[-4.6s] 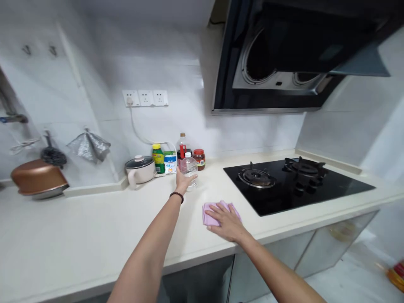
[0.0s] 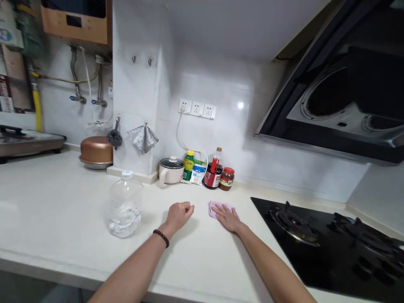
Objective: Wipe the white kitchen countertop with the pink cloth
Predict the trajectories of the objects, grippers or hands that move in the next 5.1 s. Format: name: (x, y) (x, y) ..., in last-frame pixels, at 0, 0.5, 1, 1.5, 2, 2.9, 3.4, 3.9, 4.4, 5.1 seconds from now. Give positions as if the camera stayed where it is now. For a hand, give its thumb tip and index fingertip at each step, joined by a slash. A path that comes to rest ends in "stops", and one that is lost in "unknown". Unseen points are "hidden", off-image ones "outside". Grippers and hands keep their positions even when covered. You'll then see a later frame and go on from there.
pink cloth: (220, 209) (215, 195) (216, 223) (250, 251) (232, 203) (247, 232) (261, 261) (242, 251) (219, 206) (209, 209)
left hand: (191, 206)/(186, 216) (193, 209)/(189, 218) (188, 208)/(186, 216) (197, 214)/(193, 223) (197, 218)/(194, 226) (192, 213)/(189, 221) (191, 212)/(188, 219) (195, 214)/(193, 221) (194, 211)/(193, 218) (189, 207)/(188, 213)
right hand: (216, 216)/(211, 208) (210, 197)/(208, 193) (214, 233)/(209, 222) (250, 266)/(243, 249) (230, 206)/(228, 200) unknown

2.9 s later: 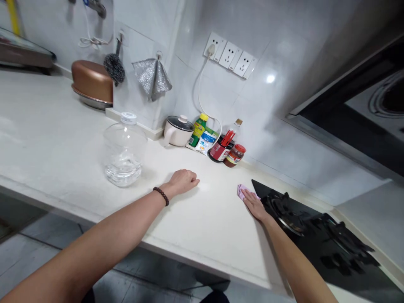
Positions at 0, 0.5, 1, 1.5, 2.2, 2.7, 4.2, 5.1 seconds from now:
pink cloth: (244, 210) (254, 238) (238, 225) (222, 180) (212, 180) (198, 228) (161, 178) (169, 162)
left hand: (196, 181)/(191, 186) (196, 179)/(191, 185) (200, 182)/(196, 188) (200, 179)/(197, 185) (194, 174)/(192, 179) (190, 170)/(189, 174) (195, 163)/(194, 168) (203, 167)/(198, 175)

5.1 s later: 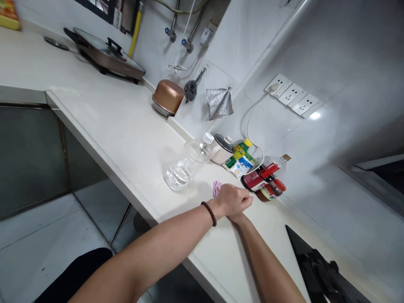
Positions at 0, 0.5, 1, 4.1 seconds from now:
left hand: (250, 197)/(243, 203) (252, 196)/(244, 201) (234, 183)/(231, 190) (238, 185)/(229, 193)

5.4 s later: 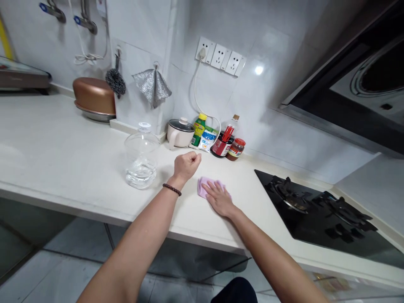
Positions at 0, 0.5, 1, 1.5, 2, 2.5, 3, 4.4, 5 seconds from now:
pink cloth: (210, 188) (186, 197) (263, 230) (264, 208) (248, 175) (230, 165) (212, 161) (190, 156) (246, 178)
left hand: (198, 155)/(193, 166) (190, 151)/(185, 161) (193, 155)/(186, 164) (210, 171)/(201, 178) (216, 181)/(208, 187) (218, 180)/(211, 187) (219, 181)/(213, 187) (210, 170)/(206, 178) (216, 178)/(209, 185)
right hand: (206, 195)/(202, 186) (171, 213)/(165, 201) (263, 244)/(253, 226) (263, 216)/(257, 205) (247, 178)/(245, 174) (227, 165)/(226, 162) (211, 164)/(210, 159) (187, 160)/(185, 155) (244, 182)/(241, 176)

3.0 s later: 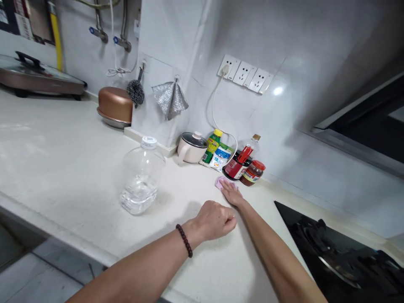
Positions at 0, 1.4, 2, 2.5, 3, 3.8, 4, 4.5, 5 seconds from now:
pink cloth: (223, 183) (199, 175) (264, 210) (260, 192) (261, 189) (282, 247) (289, 277) outside (240, 300)
left hand: (232, 218)/(225, 225) (223, 201)/(216, 211) (229, 214)/(220, 223) (237, 236)/(226, 243) (237, 226)/(227, 235) (222, 205)/(210, 211) (220, 201)/(208, 208) (157, 227)/(146, 233) (146, 222)/(143, 221)
right hand: (222, 186)/(221, 180) (195, 180)/(194, 172) (261, 217)/(258, 207) (257, 193)/(256, 188) (258, 189)/(257, 185) (273, 252)/(267, 234) (283, 290)/(271, 261) outside outside/(222, 280)

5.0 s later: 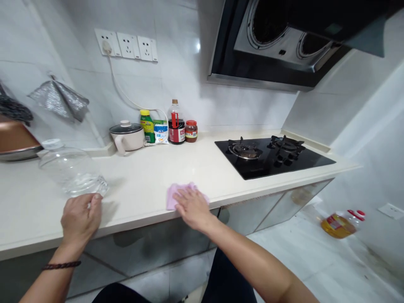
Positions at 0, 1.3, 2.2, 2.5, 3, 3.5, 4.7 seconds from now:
pink cloth: (184, 196) (117, 212) (115, 186) (89, 191) (45, 218) (41, 219) (41, 220)
clear plastic bottle with white cap: (73, 173) (73, 173) (119, 148) (139, 140) (139, 140) (139, 140) (132, 153)
left hand: (98, 197)/(100, 200) (137, 207)/(140, 190) (131, 182)/(135, 179) (111, 186)/(116, 178) (72, 213)/(82, 198) (68, 212)/(78, 199) (68, 214)/(76, 202)
right hand: (176, 206)/(173, 196) (193, 176)/(190, 169) (188, 184)/(186, 182) (189, 184)/(187, 183) (174, 170)/(180, 155) (140, 146)/(153, 135) (134, 158)/(138, 142)

